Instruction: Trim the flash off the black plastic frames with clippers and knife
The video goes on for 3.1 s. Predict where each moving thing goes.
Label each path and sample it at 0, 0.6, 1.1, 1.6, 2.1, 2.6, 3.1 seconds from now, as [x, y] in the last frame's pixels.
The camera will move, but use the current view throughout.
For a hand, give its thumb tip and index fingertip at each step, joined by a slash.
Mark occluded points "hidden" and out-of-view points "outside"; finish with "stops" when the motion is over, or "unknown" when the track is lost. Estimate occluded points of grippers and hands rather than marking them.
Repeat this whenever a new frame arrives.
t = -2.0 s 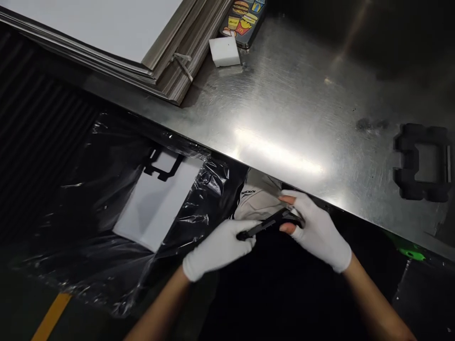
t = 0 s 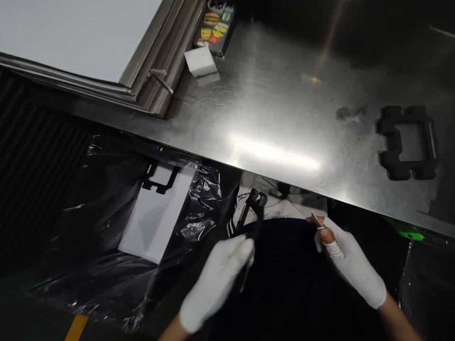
black plastic frame: [249, 232] [269, 137] [265, 134] [201, 194] [180, 204] [170, 206] [190, 211]
slim silver utility knife: [320, 226] [278, 170] [307, 147] [332, 147] stops
left hand: [251, 240]/[243, 268] [273, 116]/[263, 159] [234, 114]/[262, 157] [107, 227]/[150, 235] [122, 227]/[154, 233] [107, 234]/[149, 235] [93, 288]/[173, 270]
right hand: [321, 227]/[317, 241] [285, 174]/[286, 169] [307, 154]/[311, 148] [218, 185]/[216, 193] [221, 178]/[215, 176] [213, 185]/[210, 193] [238, 175]/[236, 214]

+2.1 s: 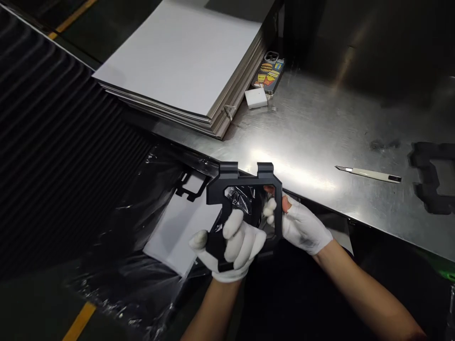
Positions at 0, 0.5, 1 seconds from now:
black plastic frame: [244, 214] [239, 215] [261, 222]
left hand: [198, 229]/[220, 238] [196, 234]/[224, 239] [225, 276]/[262, 273]
right hand: [282, 195]/[271, 193] [274, 201]/[267, 207] [295, 194]/[285, 228]

